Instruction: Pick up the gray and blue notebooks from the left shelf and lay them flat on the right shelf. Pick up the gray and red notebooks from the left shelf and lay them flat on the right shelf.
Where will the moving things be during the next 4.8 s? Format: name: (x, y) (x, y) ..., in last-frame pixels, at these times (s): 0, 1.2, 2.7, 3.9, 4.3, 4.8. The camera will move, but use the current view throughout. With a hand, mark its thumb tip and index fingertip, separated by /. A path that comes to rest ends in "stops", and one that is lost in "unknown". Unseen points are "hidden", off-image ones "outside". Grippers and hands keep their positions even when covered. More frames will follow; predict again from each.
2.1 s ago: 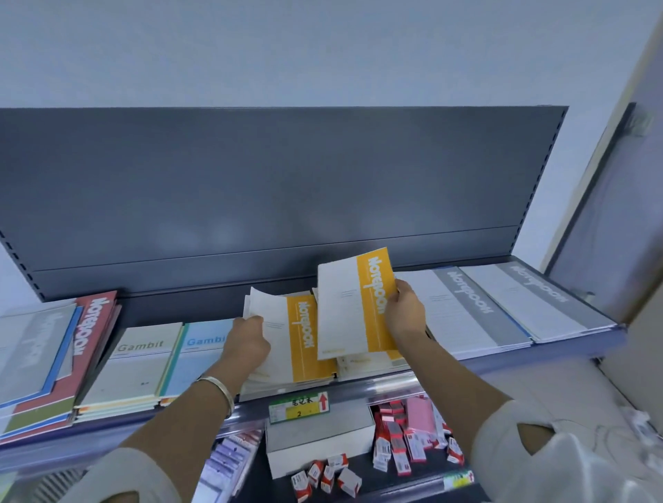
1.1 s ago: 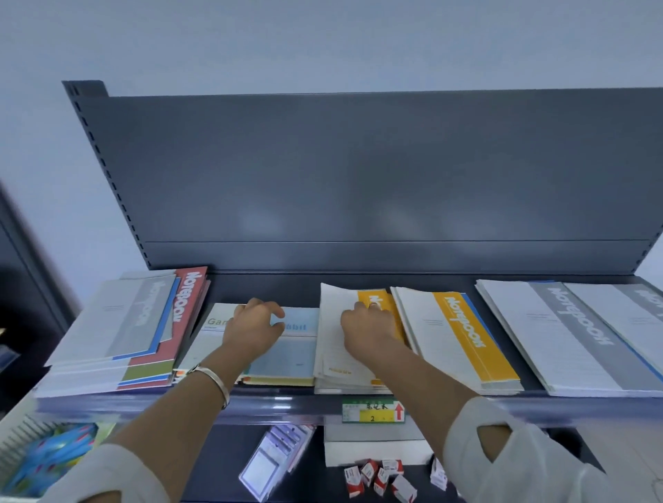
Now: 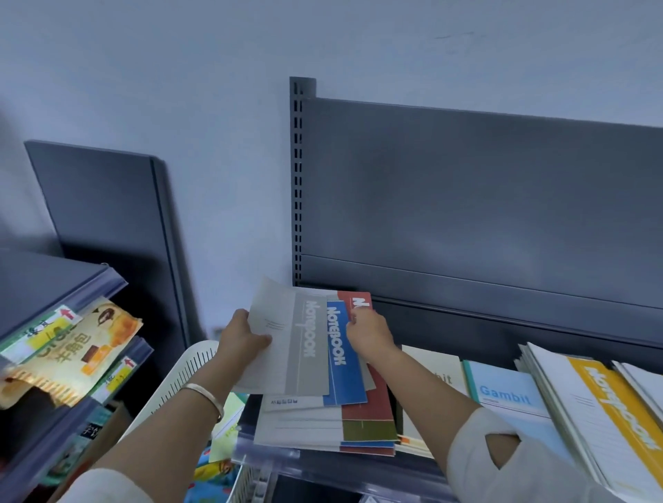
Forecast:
small gray-striped notebook: (287, 340) (488, 329) (654, 443) (610, 421) stops
small blue-striped notebook: (337, 361) (527, 370) outside (653, 386) stops
small gray-striped notebook: hidden (296, 336) (296, 336) (310, 348) (288, 343) (299, 345)
large red-striped notebook: (347, 404) (347, 404) (347, 404) (347, 404) (347, 404) (344, 384)
left hand: (267, 335)/(256, 325) (436, 314)/(418, 295) (593, 407)/(573, 386) (282, 338)/(265, 318) (266, 331)/(254, 318) (280, 331)/(275, 321)
right hand: (350, 321)/(349, 331) (528, 338)/(523, 318) outside (357, 345)/(350, 339) (334, 329)/(323, 314) (353, 333)/(346, 321)

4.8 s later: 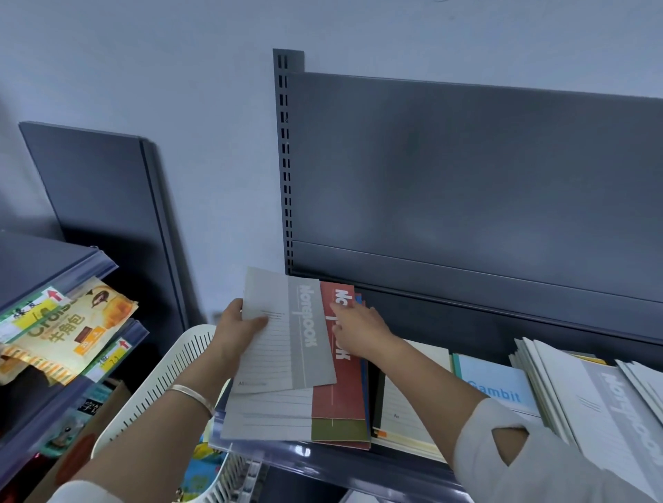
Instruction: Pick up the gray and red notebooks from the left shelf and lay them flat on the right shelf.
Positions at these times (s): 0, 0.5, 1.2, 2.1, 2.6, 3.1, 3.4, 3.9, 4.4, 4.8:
small gray-striped notebook: (285, 332) (263, 308) (297, 290) (613, 427) (606, 433) (608, 425) stops
large red-striped notebook: (326, 373) (303, 351) (352, 310) outside outside outside outside outside stops
left hand: (265, 318)/(261, 308) (240, 296)/(230, 291) (272, 275)/(266, 260) (575, 391)/(554, 333) (583, 391)/(568, 371) outside outside outside (569, 433)/(555, 401) (321, 432)/(317, 405)
right hand: (340, 321)/(334, 309) (324, 317)/(333, 311) (388, 276)/(388, 276) outside outside outside outside outside (662, 431)/(633, 404) (450, 404)/(431, 382)

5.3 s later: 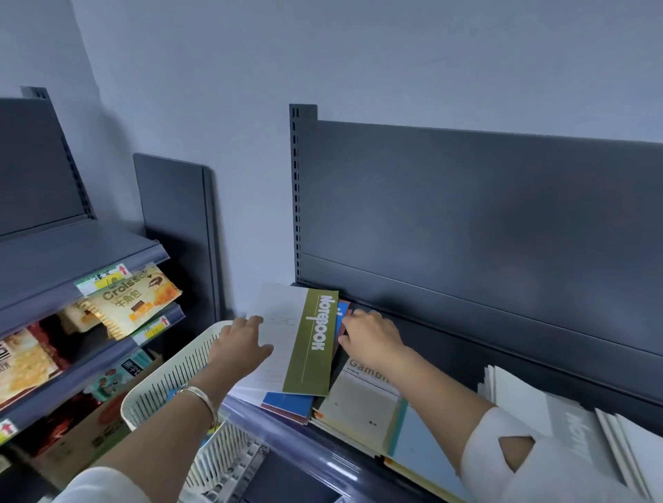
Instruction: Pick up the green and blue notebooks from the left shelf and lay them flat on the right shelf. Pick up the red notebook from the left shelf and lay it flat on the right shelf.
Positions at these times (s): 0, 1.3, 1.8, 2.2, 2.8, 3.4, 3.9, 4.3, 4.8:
large green-striped notebook: (290, 340) (263, 314) (280, 297) (443, 363) outside outside outside outside outside
large blue-striped notebook: (285, 400) (293, 357) (317, 318) (529, 419) outside outside outside outside hidden
left hand: (272, 343)/(259, 315) (242, 290)/(233, 277) (256, 277)/(246, 264) (407, 329)/(398, 301) outside outside outside outside outside
right hand: (341, 332)/(346, 325) (315, 297)/(331, 285) (343, 298)/(336, 295) (563, 388)/(555, 386) outside outside outside outside outside

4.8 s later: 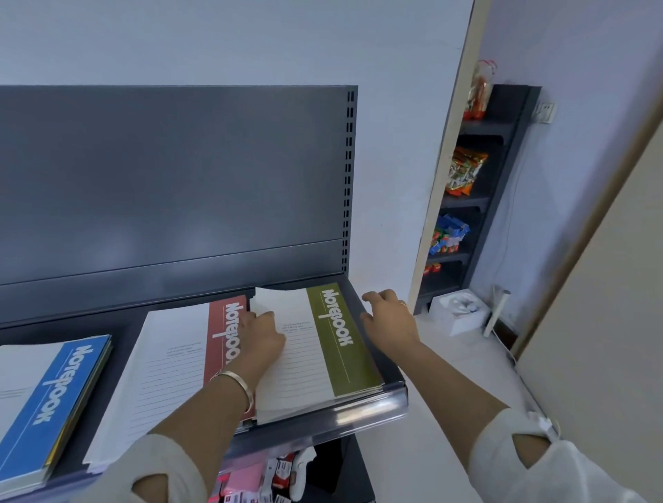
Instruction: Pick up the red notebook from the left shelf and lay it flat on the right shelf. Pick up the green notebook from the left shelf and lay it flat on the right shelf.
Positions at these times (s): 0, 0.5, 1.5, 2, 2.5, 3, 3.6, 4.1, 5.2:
large red-striped notebook: outside outside outside outside outside outside outside outside (80, 341)
large red-striped notebook: hidden hidden hidden hidden outside outside outside outside (236, 340)
left hand: (280, 330)/(271, 317) (196, 333)/(195, 306) outside outside outside outside outside outside (110, 330)/(120, 301)
right hand: (364, 307)/(364, 291) (270, 312)/(270, 291) outside outside outside outside outside outside (244, 356)/(254, 343)

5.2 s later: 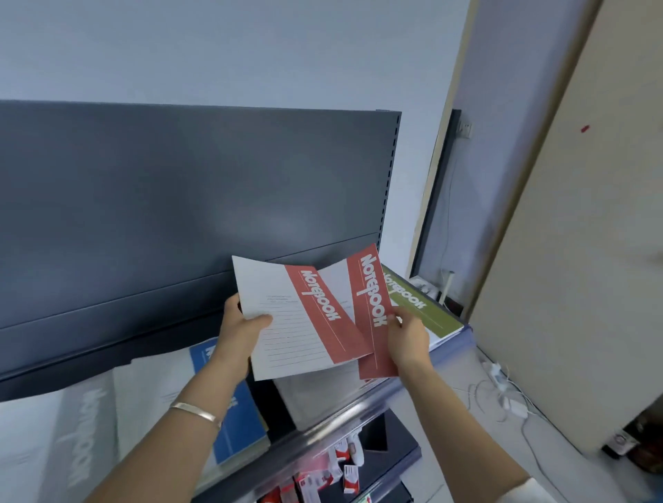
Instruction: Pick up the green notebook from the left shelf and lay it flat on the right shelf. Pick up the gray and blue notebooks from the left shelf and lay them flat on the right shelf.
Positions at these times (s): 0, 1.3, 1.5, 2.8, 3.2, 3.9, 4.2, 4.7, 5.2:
large red-striped notebook: (298, 316) (307, 344) (307, 348) hidden hidden hidden hidden hidden hidden
large red-striped notebook: (363, 311) (402, 311) stops
left hand: (269, 318)/(261, 295) (292, 342)/(264, 323) (295, 344)/(273, 334) outside outside outside outside outside unknown
right hand: (396, 314)/(387, 308) (376, 326)/(362, 312) (377, 327)/(363, 313) outside outside outside outside outside outside

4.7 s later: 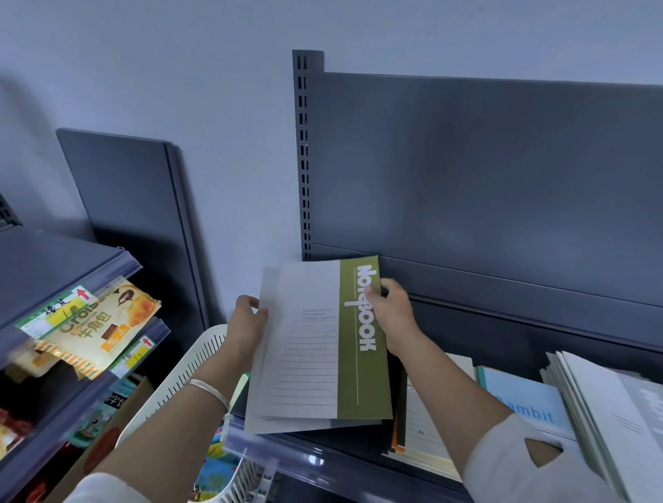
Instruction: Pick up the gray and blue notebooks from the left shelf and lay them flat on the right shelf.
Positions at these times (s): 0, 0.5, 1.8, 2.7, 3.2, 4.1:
large green-striped notebook: (323, 340) (321, 329) outside outside outside hidden
large gray-striped notebook: (264, 358) (255, 350) outside outside outside outside
left hand: (264, 307)/(263, 307) (257, 303)/(261, 306) outside outside outside (523, 395)/(507, 363)
right hand: (369, 289)/(366, 288) (366, 309)/(360, 306) outside outside outside (662, 384)/(631, 355)

